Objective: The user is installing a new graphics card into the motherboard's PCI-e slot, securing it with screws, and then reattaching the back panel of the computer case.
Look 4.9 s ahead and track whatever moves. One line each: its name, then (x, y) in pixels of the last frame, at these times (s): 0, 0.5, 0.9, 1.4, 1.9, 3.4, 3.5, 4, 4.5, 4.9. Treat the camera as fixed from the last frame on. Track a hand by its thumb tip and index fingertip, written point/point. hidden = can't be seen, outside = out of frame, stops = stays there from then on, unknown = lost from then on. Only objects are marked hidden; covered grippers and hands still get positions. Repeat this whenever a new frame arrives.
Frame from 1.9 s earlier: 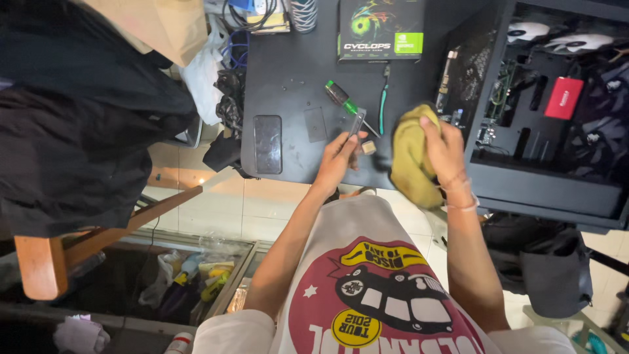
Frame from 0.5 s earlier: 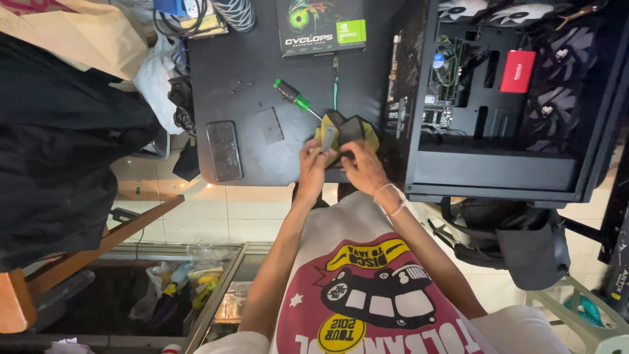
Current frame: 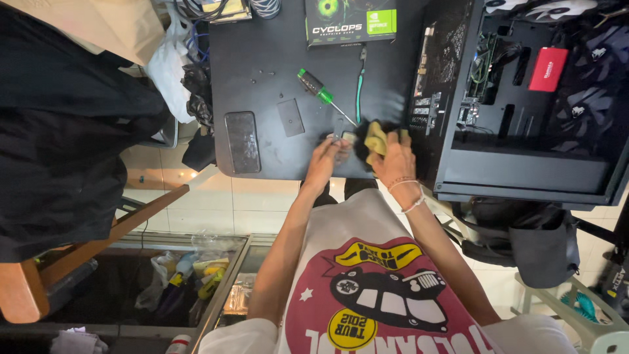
narrow metal slot cover: (334, 141) (342, 147) (314, 155) (301, 140) (287, 138) (319, 127) (329, 126) (397, 130) (487, 112) (515, 98)
left hand: (339, 144)/(349, 145) (338, 162)/(341, 154) (314, 162)/(316, 155) (300, 152)/(298, 144) (286, 148)/(285, 140) (316, 143)/(313, 132) (324, 144)/(325, 129) (384, 143)/(389, 133) (469, 120)/(479, 111) (479, 97)/(483, 79)
right hand: (376, 153)/(386, 140) (372, 166)/(372, 131) (346, 146)/(341, 135) (315, 112)/(315, 109) (304, 103)/(303, 91) (332, 128)/(332, 122) (338, 126)/(337, 119) (412, 131)/(408, 124) (494, 119)/(507, 106) (522, 97)/(529, 92)

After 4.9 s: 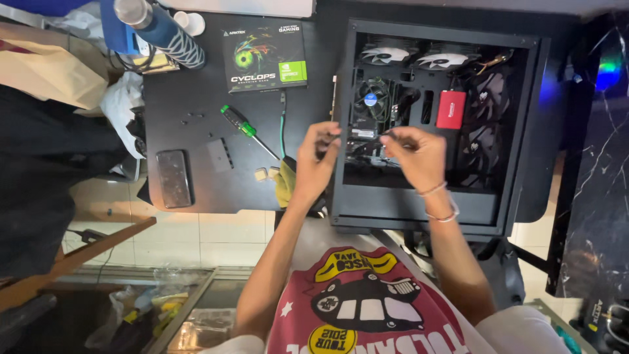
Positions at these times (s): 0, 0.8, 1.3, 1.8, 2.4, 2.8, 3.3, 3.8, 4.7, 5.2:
narrow metal slot cover: (378, 141) (376, 150) (372, 151) (353, 146) stops
left hand: (337, 141)/(337, 126) (367, 156)/(369, 154) (360, 154)/(363, 157) (334, 149)/(334, 143) (336, 148)/(336, 143) (336, 150)/(335, 145) (336, 141)/(337, 138) (336, 142)/(339, 138) stops
right hand: (384, 140)/(388, 136) (385, 151)/(385, 147) (371, 163)/(361, 149) (356, 155)/(356, 152) (338, 150)/(339, 142) (342, 154)/(340, 145) (343, 151)/(344, 151) (341, 152)/(341, 141) (339, 157)/(340, 145) (340, 156)/(340, 150)

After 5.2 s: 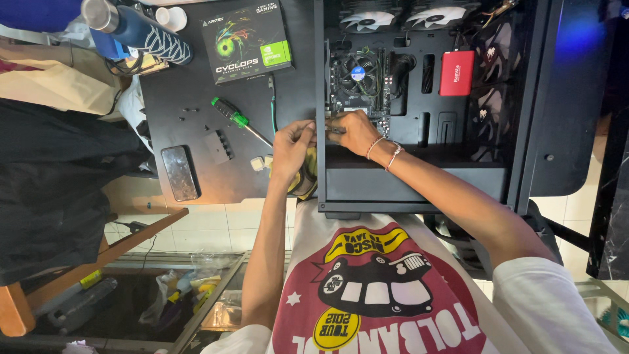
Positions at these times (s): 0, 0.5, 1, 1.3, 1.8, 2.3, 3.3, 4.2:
narrow metal slot cover: (332, 129) (331, 129) (332, 127) (332, 128) (332, 128) (332, 129) (333, 129) (314, 133)
right hand: (325, 136)/(325, 130) (324, 137)/(324, 129) (323, 133)/(322, 121) (325, 134)/(322, 122) (324, 135)/(319, 122) (322, 134)/(321, 129) (325, 131)/(323, 133) (313, 131)/(317, 133)

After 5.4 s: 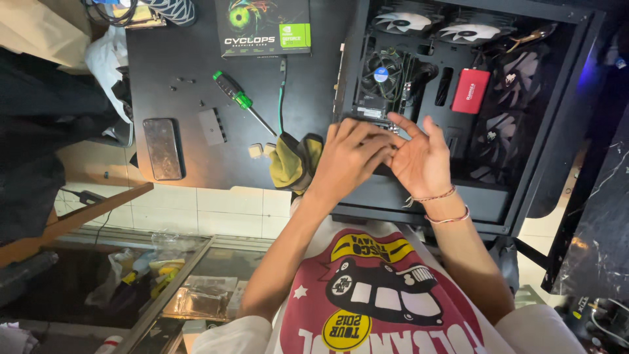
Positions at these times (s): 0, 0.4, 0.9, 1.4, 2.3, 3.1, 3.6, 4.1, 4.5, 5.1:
green and black screwdriver: (243, 99) (243, 99) (243, 99) (243, 99) (228, 135) (344, 188) (381, 184) (388, 173) (379, 166) (342, 130)
small screw: hidden hidden hidden hidden hidden (285, 138) (311, 149) (317, 146) (321, 133) (322, 125)
left hand: (391, 147)/(387, 144) (374, 155)/(374, 154) (282, 154)/(276, 149) (216, 144)/(215, 141) (194, 124)/(194, 119) (283, 144)/(284, 133) (307, 153)/(308, 146) (313, 152)/(313, 140) (316, 134)/(320, 129) (318, 125)/(324, 118)
right hand: (430, 119)/(390, 116) (409, 122)/(370, 118) (302, 139)/(295, 134) (234, 131)/(240, 121) (206, 137)/(211, 130) (329, 220)/(323, 181) (376, 217)/(363, 182) (387, 204)/(372, 168) (370, 191)/(358, 157) (335, 138)/(344, 119)

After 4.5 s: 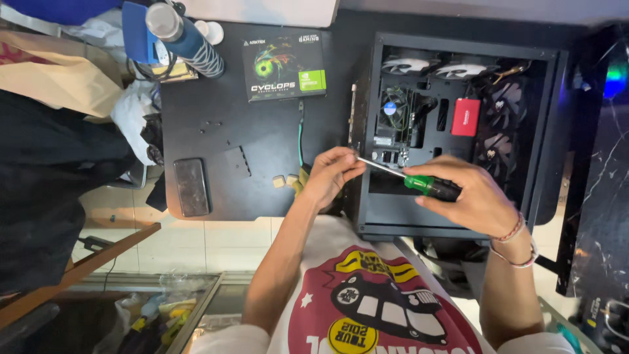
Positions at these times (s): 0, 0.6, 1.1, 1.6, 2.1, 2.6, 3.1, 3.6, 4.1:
green and black screwdriver: (416, 181) (380, 151) (364, 141) (367, 141) (372, 140) (373, 151) (360, 155) (359, 158) (360, 160)
right hand: (416, 201)/(405, 173) (385, 159)/(393, 142) (340, 139)/(353, 131) (344, 140)/(356, 133) (349, 137)/(359, 129) (356, 149)/(380, 144) (356, 167)/(370, 145) (365, 179)/(370, 142) (369, 165)/(377, 157)

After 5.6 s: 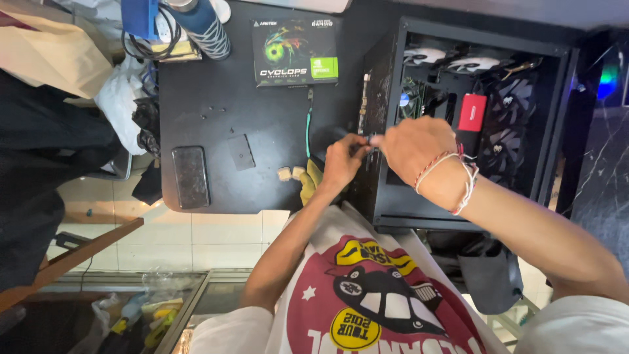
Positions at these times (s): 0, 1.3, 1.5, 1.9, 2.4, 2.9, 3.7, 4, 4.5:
green and black screwdriver: hidden (378, 143) (384, 144) (384, 148) (385, 146) (397, 136) (359, 151) (308, 173) (264, 151)
left hand: (368, 149)/(366, 144) (367, 146)/(367, 142) (367, 146)/(367, 142) (366, 147)/(367, 143) (368, 149)/(369, 143) (367, 148)/(367, 144) (337, 152)/(351, 149) (301, 172)/(306, 162) (260, 169)/(257, 147)
right hand: (380, 142)/(404, 151) (383, 149)/(401, 138) (397, 159)/(391, 124) (396, 159)/(399, 139) (392, 156)/(402, 144) (405, 147)/(420, 133) (367, 156)/(384, 158) (312, 184)/(327, 179) (260, 161)/(274, 155)

